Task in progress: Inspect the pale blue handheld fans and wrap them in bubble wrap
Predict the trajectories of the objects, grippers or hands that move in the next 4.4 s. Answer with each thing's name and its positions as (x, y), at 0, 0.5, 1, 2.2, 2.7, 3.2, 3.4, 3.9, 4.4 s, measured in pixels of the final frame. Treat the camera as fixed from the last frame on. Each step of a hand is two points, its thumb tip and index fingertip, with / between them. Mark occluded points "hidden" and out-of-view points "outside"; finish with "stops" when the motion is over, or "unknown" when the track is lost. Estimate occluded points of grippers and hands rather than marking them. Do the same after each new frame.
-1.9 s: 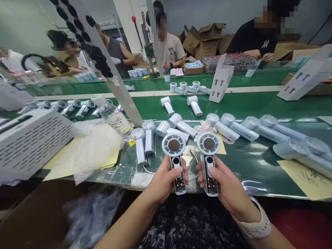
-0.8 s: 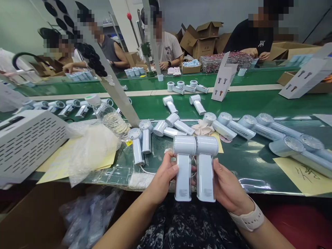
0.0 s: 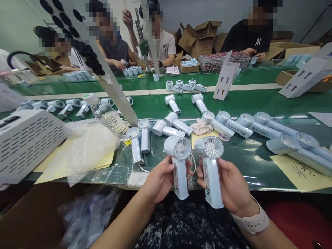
pale blue handheld fan: (179, 165) (188, 168) (188, 171) (186, 191) (85, 168) (170, 163) (196, 151) (260, 147) (259, 148)
pale blue handheld fan: (212, 168) (214, 169) (213, 172) (219, 194) (218, 173) (218, 154) (224, 163) (283, 143) (280, 144)
pale blue handheld fan: (199, 103) (199, 103) (199, 103) (199, 103) (199, 103) (199, 103) (199, 103) (199, 103) (212, 96)
left hand: (177, 165)/(184, 160) (185, 169)/(184, 160) (186, 172)/(187, 161) (189, 189)/(195, 176) (112, 179)/(125, 149) (182, 201)/(182, 138) (211, 168)/(196, 127) (188, 128)/(186, 123) (190, 136)/(190, 129)
right hand: (216, 156)/(205, 159) (219, 156)/(209, 147) (211, 160)/(205, 154) (207, 200)/(206, 171) unknown

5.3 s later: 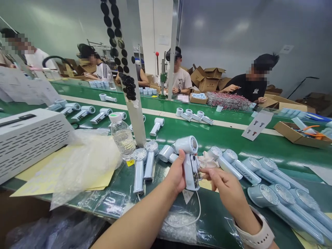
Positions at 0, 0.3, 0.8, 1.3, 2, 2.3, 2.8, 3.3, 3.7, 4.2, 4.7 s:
pale blue handheld fan: (189, 160) (178, 150) (178, 155) (179, 158) (181, 163) (178, 159) (221, 171) (222, 176) (220, 176) (221, 180) (220, 179)
pale blue handheld fan: (196, 165) (187, 146) (190, 146) (191, 149) (198, 153) (196, 150) (191, 145) (196, 155) (198, 157) stops
white charging cable: (191, 222) (190, 230) (192, 224) (192, 230) (194, 229) (203, 224) (197, 201) (195, 201) (196, 202) (194, 205) (193, 205)
left hand: (180, 148)/(195, 155) (168, 142)/(185, 146) (169, 148)/(185, 156) (167, 151)/(185, 159) (171, 158)/(190, 167) (168, 150)/(188, 155) (186, 146)/(192, 149) (204, 170)/(200, 156) (205, 172)/(202, 156) (203, 167)/(200, 157) (206, 166)/(202, 158)
right hand: (206, 171)/(207, 189) (189, 191)/(190, 194) (190, 183)/(189, 195) (192, 195)/(191, 206) (198, 180)/(196, 196) (207, 188)/(208, 204) (225, 179)/(219, 165) (223, 182)/(217, 169) (222, 181)/(216, 170) (223, 180)/(216, 175) (224, 181)/(218, 173)

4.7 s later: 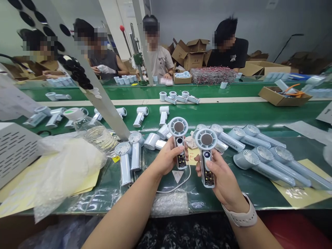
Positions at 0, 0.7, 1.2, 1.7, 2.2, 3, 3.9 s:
pale blue handheld fan: (206, 156) (212, 152) (216, 157) (216, 157) (226, 160) (223, 164) (220, 163)
pale blue handheld fan: (179, 141) (179, 143) (188, 149) (188, 155) (192, 153) (197, 156) (194, 152)
left hand: (188, 147)/(185, 140) (179, 138)/(180, 141) (183, 147)/(184, 144) (195, 163)/(197, 150) (190, 151)/(197, 148) (192, 161)/(196, 147) (196, 166)/(196, 146)
right hand: (206, 158)/(202, 151) (214, 158)/(205, 154) (225, 150)/(205, 156) (223, 149)/(211, 151) (234, 152)/(221, 153) (223, 153)/(217, 148) (223, 166)/(220, 147)

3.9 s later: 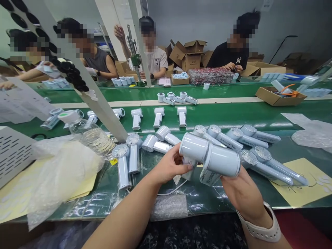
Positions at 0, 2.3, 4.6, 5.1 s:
pale blue handheld fan: (218, 165) (288, 158) (286, 168) (286, 168)
pale blue handheld fan: (192, 154) (307, 168) (189, 217) (188, 220)
left hand: (194, 168)/(194, 147) (169, 222)/(177, 218) outside/(201, 209) unknown
right hand: (221, 167)/(218, 148) (303, 165)/(300, 164) (189, 195)/(184, 178) (187, 195)/(182, 181)

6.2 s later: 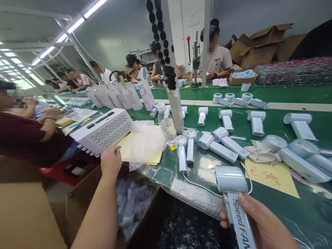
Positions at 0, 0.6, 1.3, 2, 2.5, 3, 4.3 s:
pale blue handheld fan: (235, 204) (247, 213) (262, 225) (251, 212) (274, 215) (297, 217) (296, 215)
bubble wrap bag: (145, 145) (145, 145) (145, 145) (145, 145) hidden hidden (222, 183)
left hand: (120, 149)/(122, 149) (121, 144)/(118, 149) (246, 210)/(241, 208) (144, 156)/(141, 145) unknown
right hand: (236, 194)/(225, 203) (255, 222)/(230, 203) outside/(236, 218) (260, 215)/(234, 203) unknown

